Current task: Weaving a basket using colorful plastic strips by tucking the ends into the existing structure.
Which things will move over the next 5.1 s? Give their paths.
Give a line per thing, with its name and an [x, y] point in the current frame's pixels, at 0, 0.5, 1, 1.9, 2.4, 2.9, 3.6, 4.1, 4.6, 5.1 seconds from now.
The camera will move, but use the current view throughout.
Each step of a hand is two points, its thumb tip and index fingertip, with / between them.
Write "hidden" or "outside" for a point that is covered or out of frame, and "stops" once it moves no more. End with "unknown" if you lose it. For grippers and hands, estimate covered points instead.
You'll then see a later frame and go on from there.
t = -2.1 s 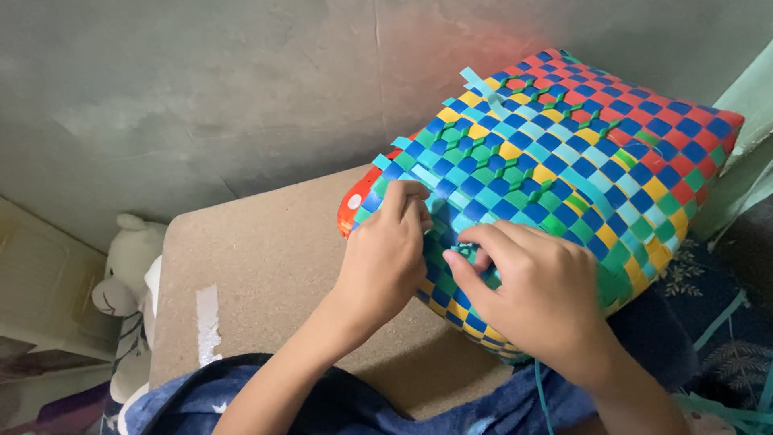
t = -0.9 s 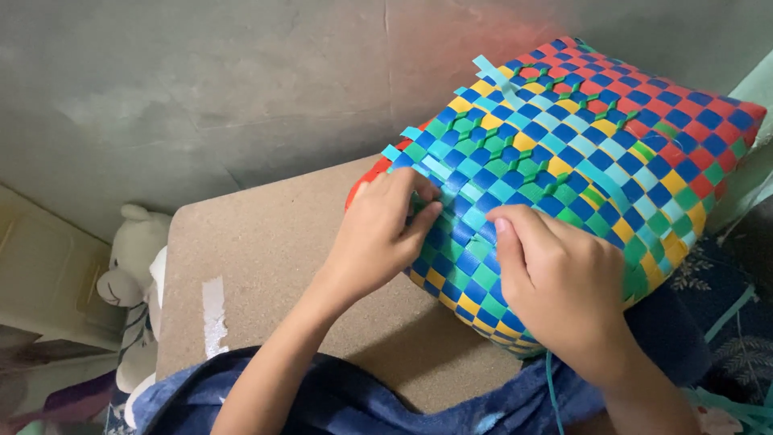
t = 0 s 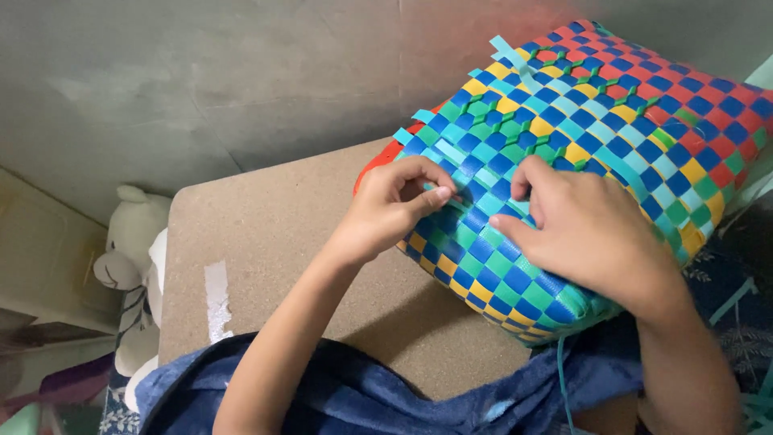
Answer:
colorful woven plastic basket with orange cushion inside: [574, 174] [577, 174] [573, 175] [570, 170] [536, 206] [537, 208] [554, 210] [576, 198] [586, 192] [586, 188]
left hand: [450, 191]/[452, 191] [451, 182]/[449, 183] [432, 176]/[420, 172] [396, 142]/[387, 137] [400, 211]/[354, 260] [396, 136]/[389, 120] [379, 178]/[417, 173] [433, 218]/[472, 210] [446, 227]/[483, 227] [468, 237]/[503, 239]
right hand: [496, 222]/[523, 202] [487, 221]/[489, 187] [464, 207]/[446, 197] [475, 212]/[489, 226] [493, 276]/[479, 277] [492, 319]/[479, 285] [551, 295]/[531, 261] [573, 301]/[556, 279] [566, 288]/[574, 298] [537, 282]/[552, 294]

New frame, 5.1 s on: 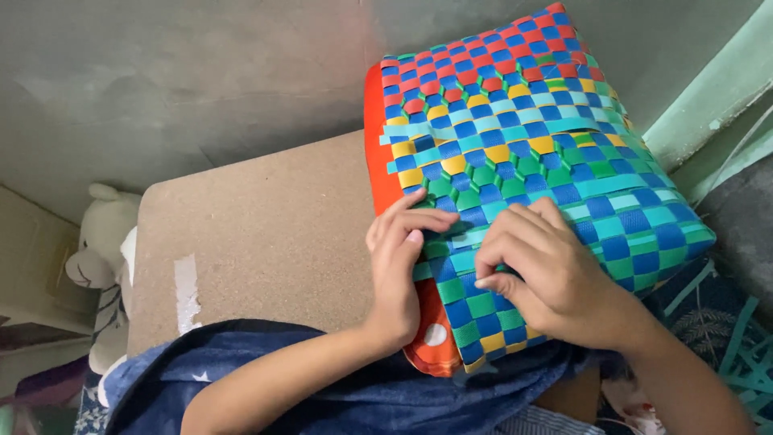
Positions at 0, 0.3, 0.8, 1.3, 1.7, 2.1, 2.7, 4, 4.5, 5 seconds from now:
colorful woven plastic basket with orange cushion inside: [519, 181] [513, 182] [508, 182] [510, 182] [510, 182] [508, 183] [507, 187] [505, 199] stops
left hand: [409, 230]/[448, 232] [408, 232]/[446, 237] [418, 238]/[451, 249] [415, 239]/[447, 250] [416, 249]/[444, 254] [414, 251]/[447, 257] [413, 251]/[444, 260] [415, 255]/[442, 266] stops
right hand: [476, 273]/[490, 284] [482, 278]/[495, 268] [494, 283]/[475, 276] [510, 283]/[501, 272] [505, 296]/[503, 285] [505, 289]/[507, 291] [494, 309]/[508, 301] [506, 289]/[524, 295] [504, 294]/[528, 301] [510, 291]/[533, 300]

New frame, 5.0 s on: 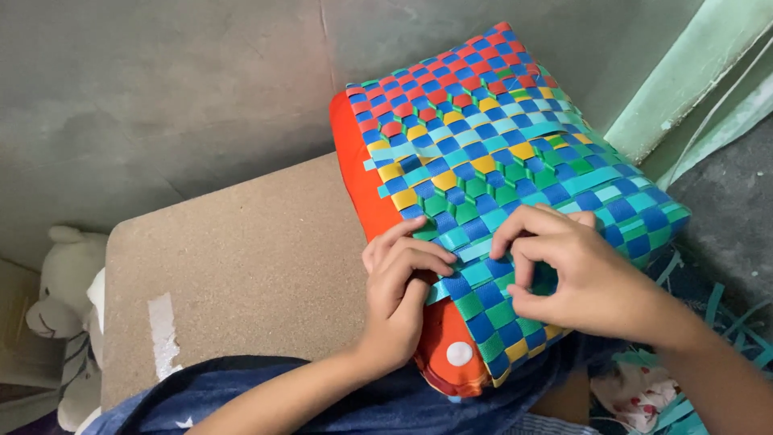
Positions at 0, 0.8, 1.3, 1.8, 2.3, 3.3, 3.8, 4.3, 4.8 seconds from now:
left hand: [419, 270]/[447, 278] [420, 268]/[447, 278] [423, 268]/[451, 281] [422, 268]/[445, 273] [422, 267]/[449, 277] [421, 272]/[445, 279] [422, 272]/[437, 282] [427, 273]/[441, 282] [426, 283]/[439, 296]
right hand: [512, 290]/[538, 295] [500, 290]/[521, 294] [508, 289]/[537, 304] [506, 296]/[523, 251] [501, 288]/[511, 216] [496, 331]/[491, 292] [520, 304]/[509, 286] [495, 318]/[488, 295] [565, 298]/[558, 257]

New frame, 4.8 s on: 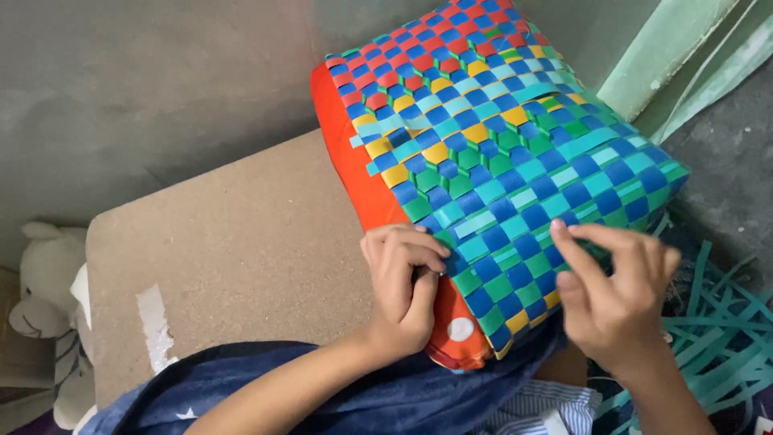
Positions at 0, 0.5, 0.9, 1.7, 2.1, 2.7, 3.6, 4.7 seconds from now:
left hand: [424, 260]/[438, 272] [438, 261]/[449, 265] [448, 305]/[466, 281] [469, 304]/[467, 274] [467, 304]/[461, 283] [465, 304]/[468, 279] [463, 301]/[468, 274] [453, 301]/[445, 276]
right hand: [566, 264]/[556, 224] [533, 275]/[526, 240] [520, 280]/[519, 245] [507, 249]/[498, 216] [507, 272]/[495, 254] [499, 268]/[492, 261] [512, 256]/[518, 262] [513, 265]/[512, 258]

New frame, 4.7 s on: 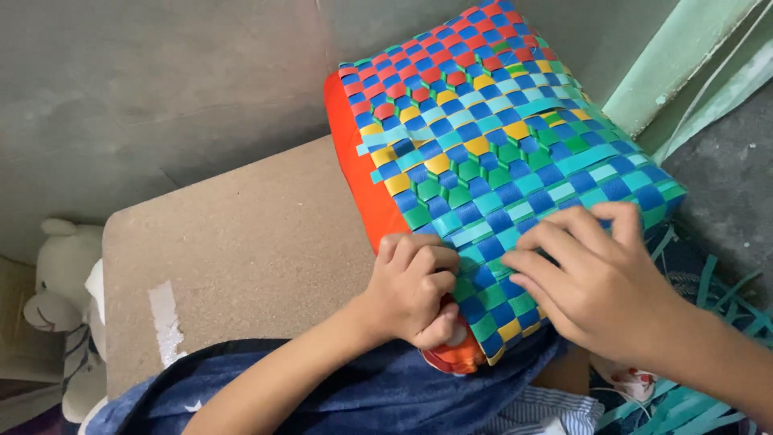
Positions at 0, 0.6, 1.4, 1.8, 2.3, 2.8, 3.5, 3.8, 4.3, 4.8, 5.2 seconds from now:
colorful woven plastic basket with orange cushion inside: [489, 176] [481, 176] [484, 179] [486, 182] [493, 190] [490, 188] [455, 215] [417, 213] [415, 208] [427, 210] [427, 206]
left hand: [451, 305]/[445, 281] [437, 288]/[445, 255] [438, 291]/[447, 258] [442, 295]/[449, 256] [444, 301]/[449, 263] [454, 316]/[474, 280] [329, 306]/[353, 273] [233, 227]/[270, 195] [378, 314]/[400, 267] [471, 329]/[486, 253] [477, 330]/[489, 254]
right hand: [511, 273]/[510, 266] [492, 294]/[485, 272] [469, 308]/[458, 289] [500, 332]/[458, 292] [488, 344]/[448, 320] [588, 247]/[583, 203] [627, 270]/[605, 219] [537, 334]/[560, 273] [522, 353]/[518, 354] [525, 339]/[516, 362] [534, 341]/[540, 339]

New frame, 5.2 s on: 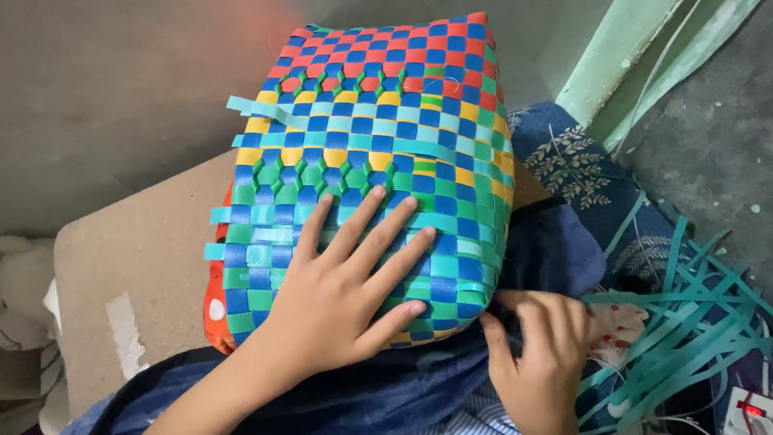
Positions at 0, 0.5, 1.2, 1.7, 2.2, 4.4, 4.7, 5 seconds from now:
colorful woven plastic basket with orange cushion inside: [368, 187] [367, 193] [365, 185] [366, 185] [390, 192] [433, 168] [420, 176] [416, 174]
left hand: [426, 308]/[436, 231] [427, 309]/[436, 231] [427, 306]/[436, 231] [426, 301]/[435, 228] [306, 254]/[296, 210] [320, 277]/[342, 249] [315, 254]/[322, 247] [333, 260]/[328, 262]
right hand: [492, 314]/[500, 312] [498, 332]/[494, 289] [481, 283]/[476, 286] [473, 301]/[464, 286] [430, 347]/[465, 285] unknown

